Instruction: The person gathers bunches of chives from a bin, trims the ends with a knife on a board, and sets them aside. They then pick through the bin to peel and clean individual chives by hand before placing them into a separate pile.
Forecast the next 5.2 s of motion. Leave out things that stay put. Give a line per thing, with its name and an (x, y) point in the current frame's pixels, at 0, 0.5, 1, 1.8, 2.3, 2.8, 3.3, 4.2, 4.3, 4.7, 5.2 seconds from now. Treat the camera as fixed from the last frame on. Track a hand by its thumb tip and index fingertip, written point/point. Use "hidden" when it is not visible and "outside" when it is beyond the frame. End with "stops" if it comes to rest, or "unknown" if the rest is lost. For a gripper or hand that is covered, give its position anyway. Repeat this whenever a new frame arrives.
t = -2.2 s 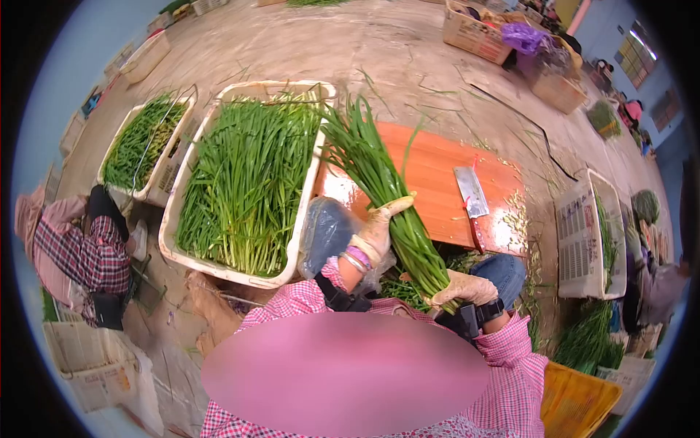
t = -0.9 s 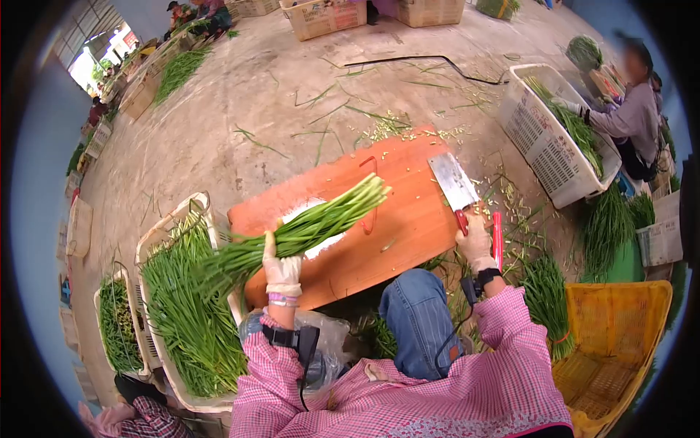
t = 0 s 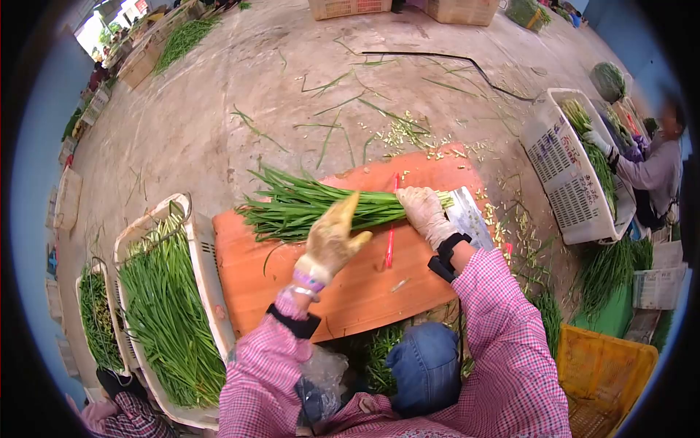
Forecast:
bunch of green chives: (339, 208) (333, 201) (330, 192) (341, 187) stops
bunch of green chives: hidden hidden hidden (193, 368) (174, 378) (170, 371) (164, 382) (174, 374) (173, 374) (176, 374) (176, 361)
left hand: (371, 241)/(352, 196) (368, 188)/(372, 178) (363, 226)/(362, 198) (234, 389)/(193, 385) (190, 403)/(193, 397) (211, 397)/(198, 384) (212, 414)/(195, 397) (205, 395)/(211, 391) (206, 392)/(214, 389) (235, 401)/(233, 398) (200, 388)/(180, 382)
right hand: (409, 198)/(407, 196) (404, 179)/(395, 171) (414, 187)/(403, 173) (203, 425)/(200, 406) (206, 400)/(209, 394) (179, 394)/(186, 396) (179, 390)/(185, 392) (188, 377)/(195, 385) (188, 377)/(197, 385) (190, 385)/(201, 396) (193, 379)/(195, 387)

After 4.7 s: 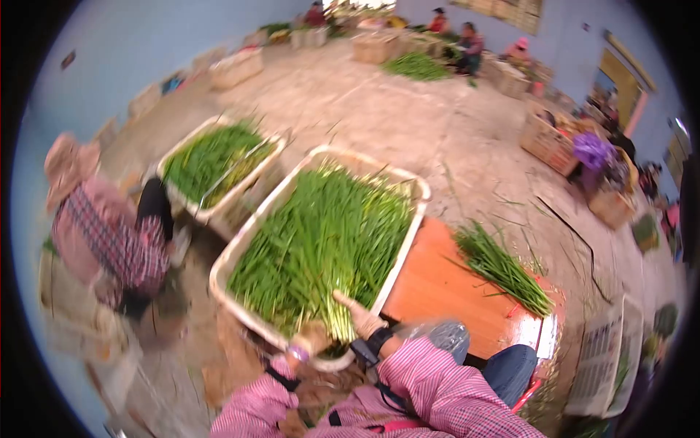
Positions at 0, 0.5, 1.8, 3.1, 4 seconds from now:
cleaver with red handle: (547, 337) (547, 337) (547, 337) (544, 337) (560, 343)
bunch of green chives: (331, 274) (342, 266) (421, 258) (431, 284) (432, 290)
left hand: (330, 335)/(327, 331) (309, 301)/(295, 280) (452, 325)/(482, 282) (444, 340)/(454, 309) (459, 330)/(464, 316)
right hand: (338, 292)/(324, 307) (344, 290)/(325, 296) (456, 307)/(457, 299) (533, 352)/(540, 345) (543, 361)/(547, 354)

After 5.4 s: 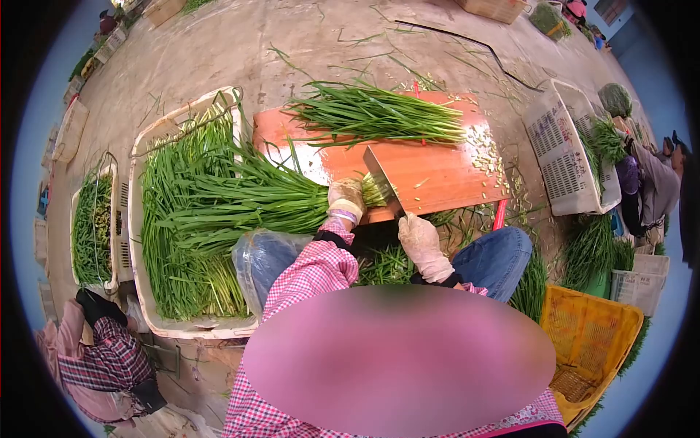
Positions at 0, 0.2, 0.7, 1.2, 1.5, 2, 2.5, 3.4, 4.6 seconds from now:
cleaver with red handle: (383, 183) (383, 181) (378, 170) (416, 168) (390, 179) (392, 174) (396, 167) (468, 149) (468, 161)
bunch of green chives: (279, 203) (279, 199) (285, 198) (273, 183) (109, 304) (216, 436) (285, 367) (292, 345) (292, 345)
bunch of green chives: hidden hidden hidden hidden hidden hidden hidden (208, 249) (169, 285)
left hand: (356, 196)/(354, 191) (357, 196)/(355, 188) (354, 199)/(352, 187) (344, 189)/(334, 152) (74, 327)/(53, 311) (236, 396)/(209, 398) (322, 322)/(308, 318) (240, 260)/(203, 271) (171, 296)/(191, 293)
right hand: (403, 220)/(405, 218) (400, 215)/(404, 220) (384, 207)/(389, 217) (431, 196)/(437, 197) (417, 184)/(421, 184) (422, 200)/(424, 201) (418, 204)/(420, 204) (452, 183)/(473, 169) (167, 317)/(175, 296)

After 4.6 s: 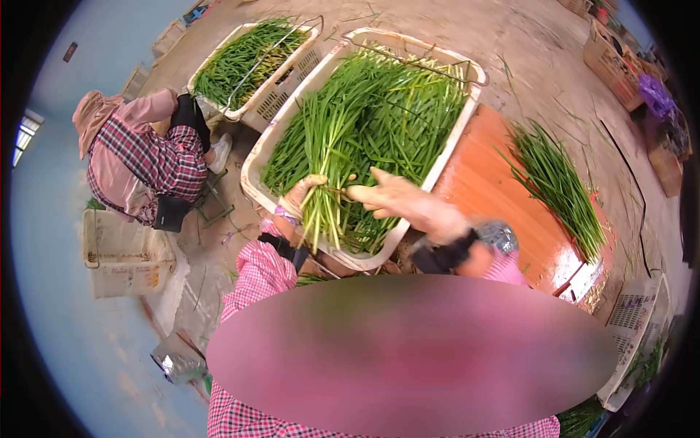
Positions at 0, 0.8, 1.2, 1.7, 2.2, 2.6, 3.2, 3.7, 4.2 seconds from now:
bunch of green chives: (328, 164) (380, 152) (456, 180) (479, 193) (487, 201) (479, 195) (474, 197) (470, 202) (474, 204)
left hand: (322, 175)/(342, 189) (398, 225)/(410, 198) (541, 188)/(549, 162) (512, 245)/(520, 219) (508, 264)/(534, 223) (506, 254)/(520, 228) (506, 263)/(532, 224) (514, 242)/(519, 236) (521, 269)/(539, 236)
right hand: (356, 199)/(355, 184) (467, 153)/(454, 125) (513, 203)/(509, 191) (548, 264)/(564, 246) (531, 261)/(524, 266) (538, 315)/(534, 314) (539, 303)/(551, 299) (572, 311)/(586, 305) (566, 317)/(569, 310)

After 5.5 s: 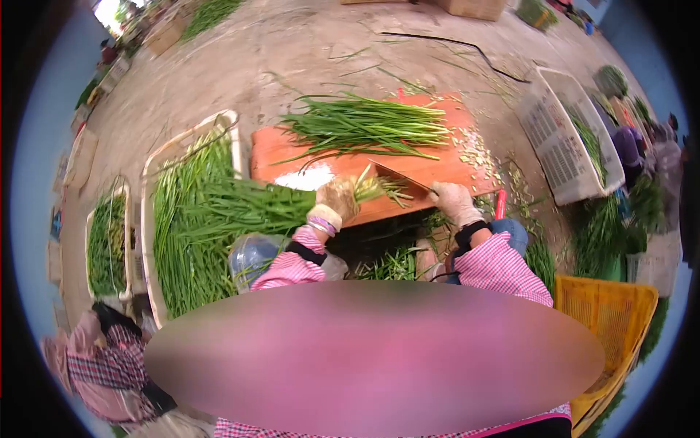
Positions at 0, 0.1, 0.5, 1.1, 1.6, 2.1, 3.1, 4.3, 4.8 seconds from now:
cleaver with red handle: (402, 178) (404, 184) (402, 175) (399, 153) (485, 123) (465, 147) (439, 138) (438, 133) (452, 135)
bunch of green chives: (279, 206) (268, 192) (129, 387) (283, 374) (271, 365) (255, 352) stops
wire bin handle: (191, 151) (191, 151) (191, 151) (191, 151) (191, 151) (191, 151) (184, 111) (186, 119) (186, 119)
left hand: (350, 196)/(350, 185) (328, 181)/(325, 154) (166, 353)/(148, 342) (299, 339)/(292, 345) (220, 338)/(207, 338) (167, 184)/(176, 179) (170, 113)/(166, 119) (176, 192)/(158, 198) (163, 223)/(155, 212)
right hand: (432, 192)/(435, 192) (430, 197)/(432, 195) (421, 210)/(426, 217) (405, 196)/(413, 208) (468, 156)/(480, 139) (439, 178)/(442, 161) (396, 120)/(400, 127) (374, 122)/(379, 127) (393, 131)/(394, 134)

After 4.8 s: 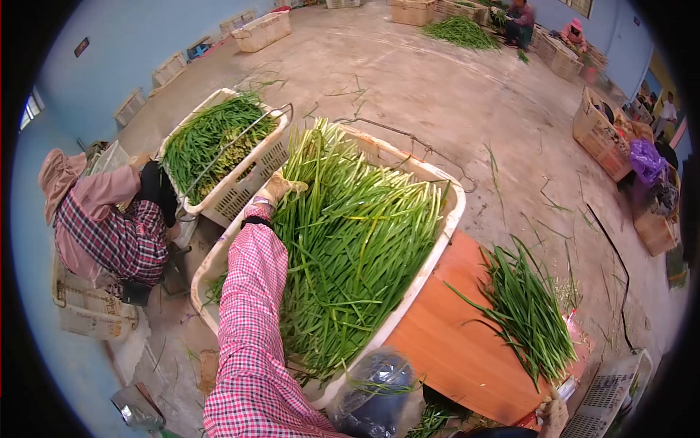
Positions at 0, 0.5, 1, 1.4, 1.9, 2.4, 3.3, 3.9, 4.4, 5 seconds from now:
bunch of green chives: (301, 192) (301, 198) (335, 238) (342, 250) (324, 233) (274, 248) (254, 267) (77, 278) (60, 294) (450, 332)
left hand: (290, 190)/(293, 173) (294, 199)/(294, 178) (341, 260)/(339, 216) (351, 184)/(341, 157) (322, 197)/(323, 175) (296, 268)/(288, 227) (269, 265)/(260, 250) unknown
right hand: (557, 402)/(553, 396) (344, 250)/(371, 192) (344, 212)/(347, 211) (353, 226)/(356, 219) (337, 215)/(355, 203) (249, 257)/(279, 206) (269, 250)/(280, 210) (309, 331)/(302, 294) (324, 311)/(335, 280) (523, 431)/(539, 415)

